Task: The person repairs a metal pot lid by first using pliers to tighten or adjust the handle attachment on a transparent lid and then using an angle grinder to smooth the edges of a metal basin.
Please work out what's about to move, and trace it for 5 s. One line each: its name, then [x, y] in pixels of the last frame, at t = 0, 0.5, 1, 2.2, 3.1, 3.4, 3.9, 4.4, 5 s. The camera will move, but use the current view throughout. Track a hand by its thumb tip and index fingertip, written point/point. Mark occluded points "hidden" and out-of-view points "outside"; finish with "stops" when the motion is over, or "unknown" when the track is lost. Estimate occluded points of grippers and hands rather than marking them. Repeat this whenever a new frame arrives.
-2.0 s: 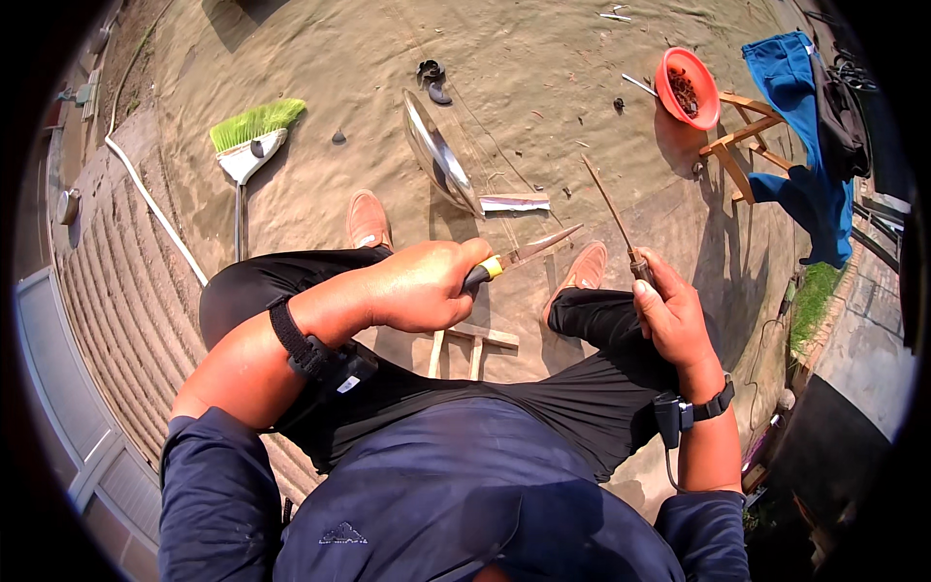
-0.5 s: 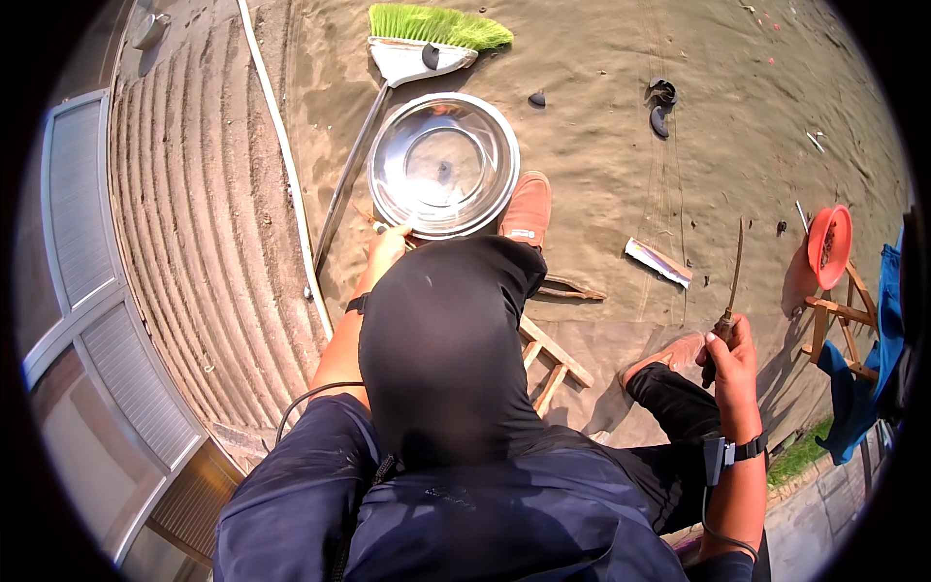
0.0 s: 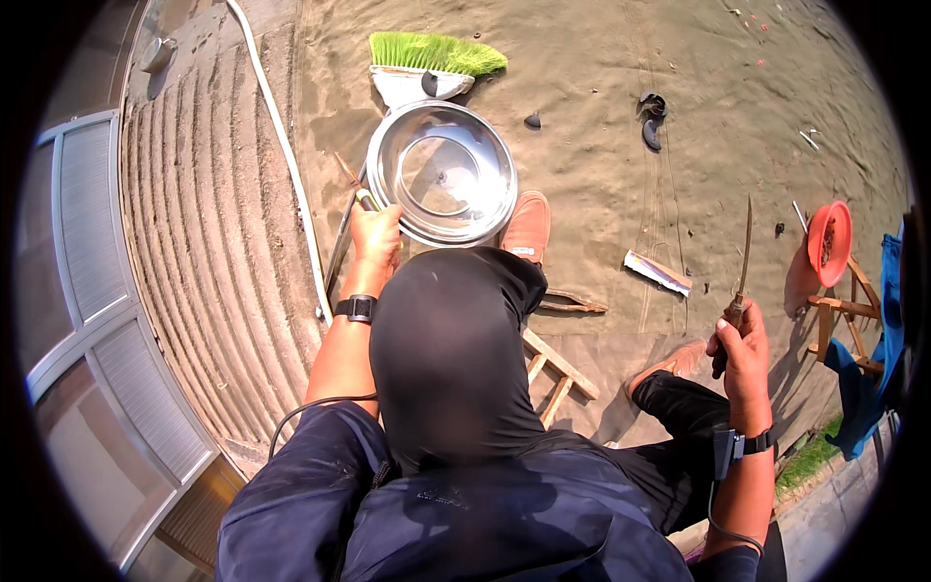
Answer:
steel pot lid with glass center: [441, 173] [606, 93] [781, 349] [791, 378] [782, 378] [784, 376] [785, 376] [786, 371] [776, 326]
yellow-handled pliers: [358, 191] outside [805, 277] [801, 304] [788, 294] [774, 285] [773, 282] [780, 290] [770, 243]
long screwdriver with dark handle: [738, 295] [744, 254] [758, 269] [764, 285] [763, 286] [765, 279] [765, 280] [763, 279] [750, 258]
left hand: [396, 205]/[384, 202] [527, 67]/[524, 12] [777, 330]/[782, 301] [775, 337]/[769, 348] [767, 325]/[768, 335] [758, 312]/[760, 319] [752, 319]/[753, 321] [770, 338]/[766, 313] [757, 293]/[756, 271]
right hand: [723, 319]/[726, 309] [752, 303]/[754, 287] [801, 384]/[800, 344] [810, 400]/[815, 370] [807, 388]/[803, 359] [813, 395]/[805, 354] [812, 395]/[805, 360] [809, 395]/[805, 358] [809, 371]/[799, 332]

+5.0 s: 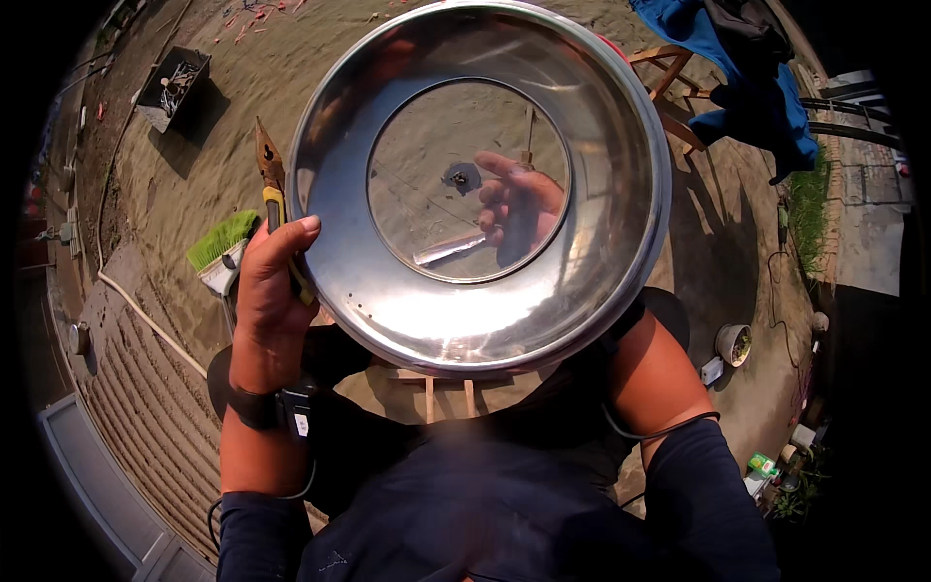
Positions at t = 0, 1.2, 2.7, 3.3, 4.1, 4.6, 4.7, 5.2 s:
steel pot lid with glass center: [476, 183] [409, 183] [874, 299] [862, 259] [776, 177] [755, 145] stops
yellow-handled pliers: [275, 194] [286, 159] [824, 191] [804, 167] [749, 174] [722, 183] [722, 188] [745, 178]
long screwdriver with dark handle: [527, 157] hidden [736, 24] [736, 24] hidden hidden hidden hidden
left hand: [306, 217]/[326, 200] [310, 194]/[309, 182] [819, 196]/[804, 184] [804, 178]/[790, 165] [750, 184]/[739, 179] [721, 197]/[709, 184] [719, 195]/[707, 181] [756, 200]/[744, 195]
right hand: [515, 169]/[484, 162] [483, 213]/[467, 221] [865, 346]/[858, 342] [858, 293]/[853, 290] [781, 195]/[775, 193] [764, 170]/[757, 174] [768, 183]/[762, 187] [763, 225]/[765, 229]

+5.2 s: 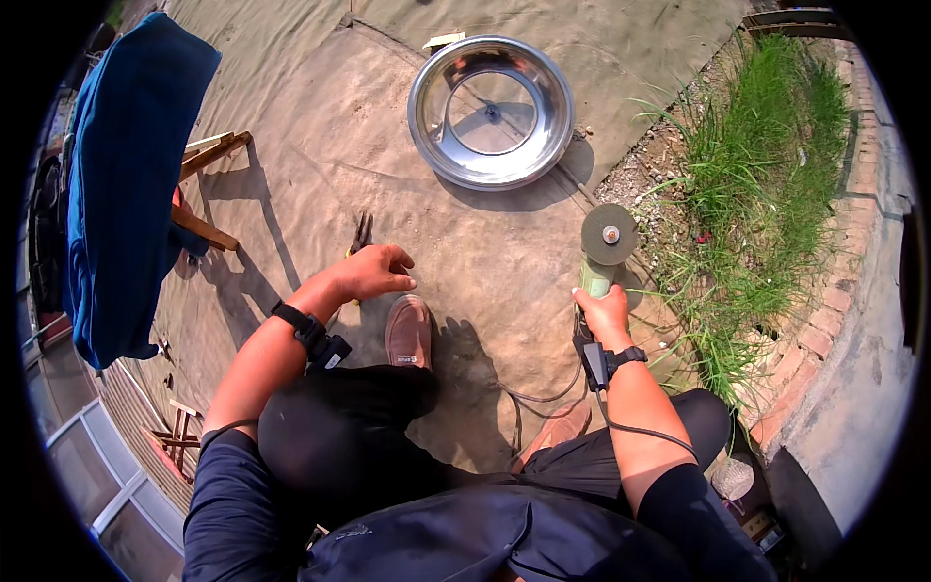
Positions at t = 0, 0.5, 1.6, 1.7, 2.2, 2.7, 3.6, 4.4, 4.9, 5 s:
steel pot lid with glass center: [490, 112] [490, 112] [490, 112] [490, 112] [490, 112] [490, 112] [490, 128] [516, 193] [513, 204] [514, 203]
green angle grinder: [599, 274] [432, 229] [371, 224] [371, 225] [360, 228] [358, 228] [362, 214] [392, 216] [442, 237] [445, 237]
left hand: [411, 284]/[406, 265] [434, 236]/[458, 227] [338, 182]/[389, 190] [339, 182]/[390, 189] [334, 187]/[380, 192] [343, 194]/[384, 205] [372, 217]/[380, 215] [414, 239]/[405, 214] [461, 262]/[444, 235] [462, 263]/[442, 236]
right hand: [577, 291]/[603, 293] [413, 271]/[440, 242] [429, 319]/[406, 224] [423, 318]/[406, 222] [409, 329]/[401, 233] [385, 278]/[384, 243] [535, 153]/[533, 152] [566, 210]/[559, 205] [565, 213]/[559, 214] [565, 212]/[558, 213]

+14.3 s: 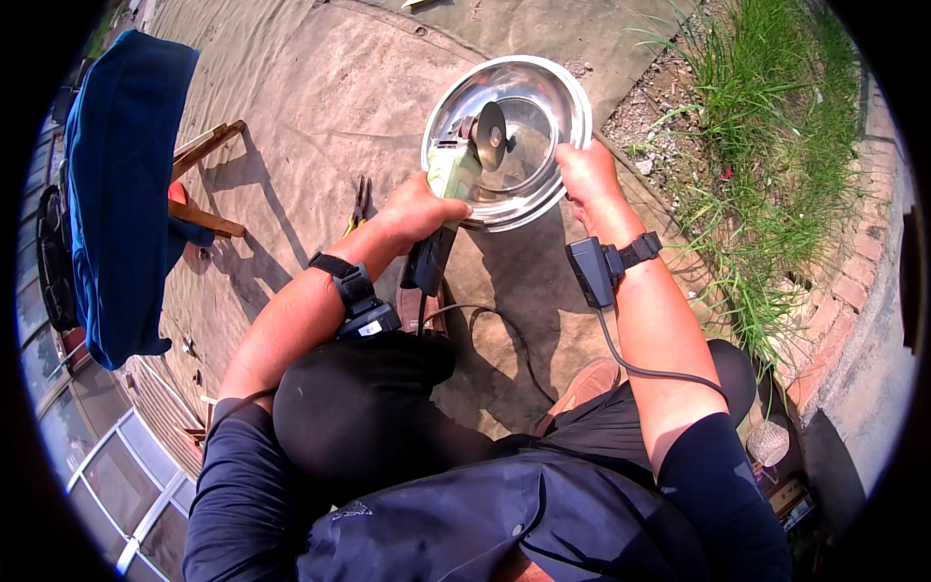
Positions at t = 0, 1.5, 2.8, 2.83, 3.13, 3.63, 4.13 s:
green angle grinder: [449, 185] [366, 162] [354, 178] [355, 177] [357, 178] [368, 171] [523, 106]
left hand: [467, 208]/[457, 190] [358, 159]/[393, 151] [336, 158]/[384, 153] [337, 157]/[385, 153] [342, 161]/[388, 160] [363, 159]/[403, 159] [421, 161]/[424, 171]
right hand: [555, 146]/[549, 147] [484, 245]/[482, 200] [403, 271]/[387, 204] [403, 271]/[388, 205] [405, 275]/[400, 210] [413, 250]/[406, 222] [512, 188]/[515, 165]

